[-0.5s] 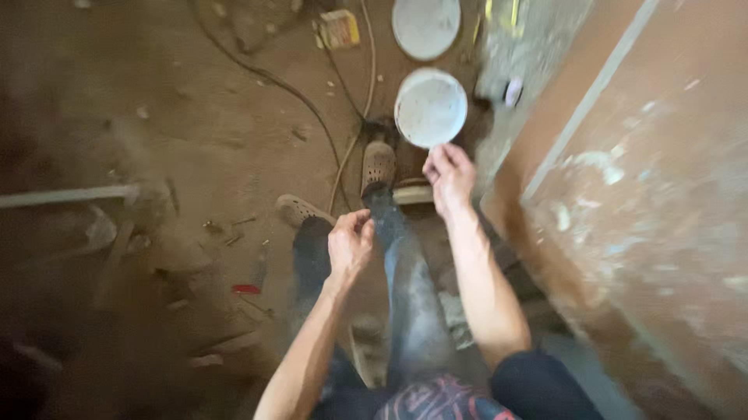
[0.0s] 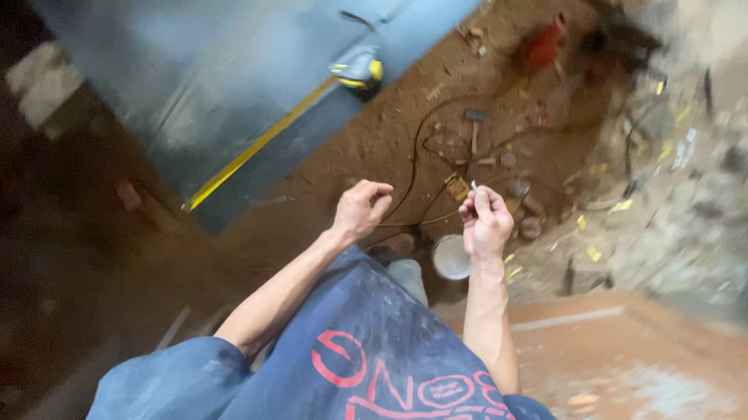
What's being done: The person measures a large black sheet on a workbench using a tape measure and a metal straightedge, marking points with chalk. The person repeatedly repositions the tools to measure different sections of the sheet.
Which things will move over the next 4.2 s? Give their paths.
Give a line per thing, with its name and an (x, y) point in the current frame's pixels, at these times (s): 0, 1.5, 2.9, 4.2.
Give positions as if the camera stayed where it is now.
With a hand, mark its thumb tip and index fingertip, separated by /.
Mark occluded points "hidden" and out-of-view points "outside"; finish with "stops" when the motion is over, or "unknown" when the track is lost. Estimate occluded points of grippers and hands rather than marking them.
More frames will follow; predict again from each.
yellow and black tape measure: (356, 70) (311, 65) outside outside
small white chalk piece: (473, 186) (320, 45) (328, 63) (333, 44)
left hand: (388, 198)/(388, 190) (288, 92)/(285, 98) (313, 72)/(308, 76) (314, 73)/(308, 74)
right hand: (482, 192)/(480, 189) (330, 36)/(330, 40) (334, 60)/(334, 57) (339, 40)/(339, 37)

